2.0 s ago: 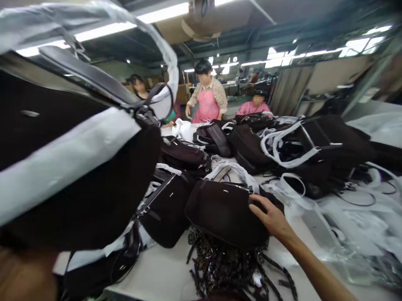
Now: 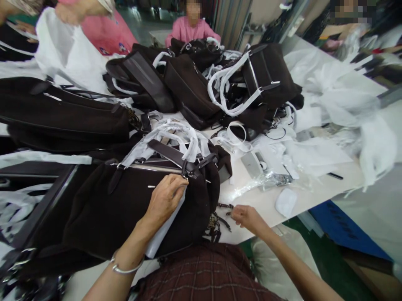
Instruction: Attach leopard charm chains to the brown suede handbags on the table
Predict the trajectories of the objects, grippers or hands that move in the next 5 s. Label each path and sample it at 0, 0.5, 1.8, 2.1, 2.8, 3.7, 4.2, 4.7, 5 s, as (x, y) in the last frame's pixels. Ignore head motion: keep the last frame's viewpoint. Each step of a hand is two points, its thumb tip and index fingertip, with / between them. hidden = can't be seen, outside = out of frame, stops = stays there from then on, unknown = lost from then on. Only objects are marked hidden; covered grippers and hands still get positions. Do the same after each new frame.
leopard charm chain with metal clasp: (226, 207) (221, 208) (236, 206) (232, 208) (216, 218) (191, 187) (189, 186) (187, 188) (186, 192)
left hand: (183, 186)/(188, 184) (191, 194)/(188, 196) (234, 207)/(235, 203) unknown
right hand: (231, 212)/(233, 217) (223, 219)/(223, 218) (239, 203)/(233, 201) (234, 206)/(227, 201) (219, 200)/(215, 195) (193, 185)/(193, 189) (193, 184)/(192, 188) (186, 184)/(190, 190) (188, 181)/(190, 187)

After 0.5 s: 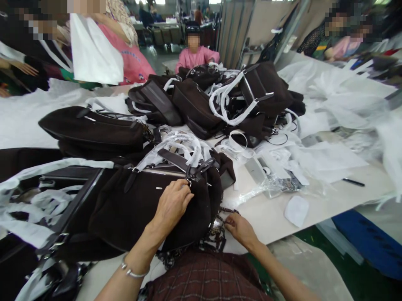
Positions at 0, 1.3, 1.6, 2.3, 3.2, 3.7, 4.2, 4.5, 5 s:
leopard charm chain with metal clasp: (226, 214) (240, 210) (234, 211) (212, 213) (193, 187) (191, 186) (188, 187) (188, 191) (192, 187)
left hand: (192, 194)/(190, 196) (238, 212)/(239, 208) unknown
right hand: (228, 225)/(227, 224) (242, 208)/(237, 205) (238, 211)/(231, 207) (214, 195)/(212, 192) (194, 184)/(194, 189) (194, 184)/(194, 189) (188, 183)/(191, 189) (188, 180)/(191, 186) (196, 178)/(197, 179)

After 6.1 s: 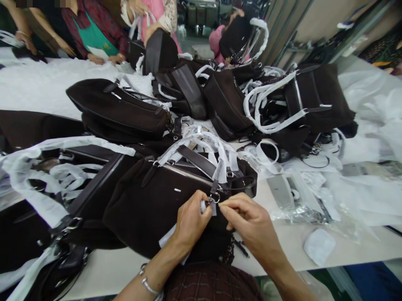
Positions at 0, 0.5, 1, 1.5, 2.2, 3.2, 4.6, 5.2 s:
brown suede handbag with white-wrapped handles: (166, 207) (166, 209) (166, 209) (167, 209) (169, 212) (169, 216) stops
leopard charm chain with metal clasp: (215, 200) (211, 203) (210, 206) (213, 200) (213, 204) (207, 212) (211, 217) (211, 220)
left hand: (207, 206)/(207, 204) (207, 208)/(209, 205) (207, 204)/(208, 207) (207, 197)/(206, 202) (208, 212)/(210, 209) (205, 217)/(202, 215) (205, 218)/(207, 220) (209, 220)/(209, 222)
right hand: (223, 207)/(221, 211) (214, 206)/(213, 213) (210, 207)/(209, 210) (215, 204)/(215, 199) (222, 198)/(221, 198) (212, 211)/(210, 215) (219, 218)/(216, 225) (217, 219)/(216, 226)

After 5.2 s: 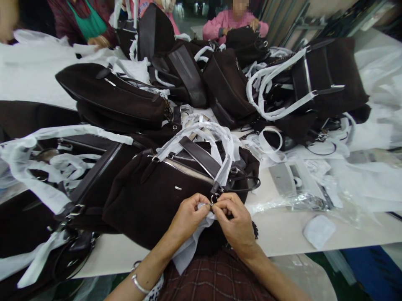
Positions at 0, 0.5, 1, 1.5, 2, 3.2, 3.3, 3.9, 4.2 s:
leopard charm chain with metal clasp: (211, 206) (213, 203) (213, 201) (214, 199) (210, 198) (216, 200) (216, 200) (218, 199) (216, 194)
left hand: (209, 206)/(209, 208) (211, 201)/(210, 208) (209, 200)/(211, 205) (208, 199)/(210, 203) (200, 183)/(201, 190) (212, 196)/(212, 190) (213, 196)/(213, 192) (212, 194)/(212, 201) (210, 190)/(212, 195)
right hand: (217, 205)/(215, 211) (217, 204)/(213, 210) (218, 204)/(214, 207) (217, 202)/(213, 204) (217, 202)/(211, 195) (216, 199)/(217, 201) (217, 198)/(218, 203) (224, 197)/(224, 197) (222, 193)/(217, 189)

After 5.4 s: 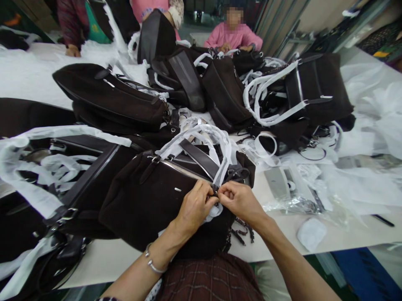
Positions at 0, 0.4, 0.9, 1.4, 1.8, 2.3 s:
leopard charm chain with metal clasp: (217, 196) (225, 199) (226, 200) (224, 201) stops
left hand: (215, 196)/(214, 196) (225, 196)/(227, 199) (227, 198)/(226, 204) (221, 195)/(224, 200) (223, 197)/(223, 202) (223, 197)/(224, 204)
right hand: (223, 194)/(221, 198) (230, 199)/(229, 202) (248, 207)/(247, 209) (232, 196)/(230, 187) (227, 196)/(227, 194) (226, 197)/(227, 196)

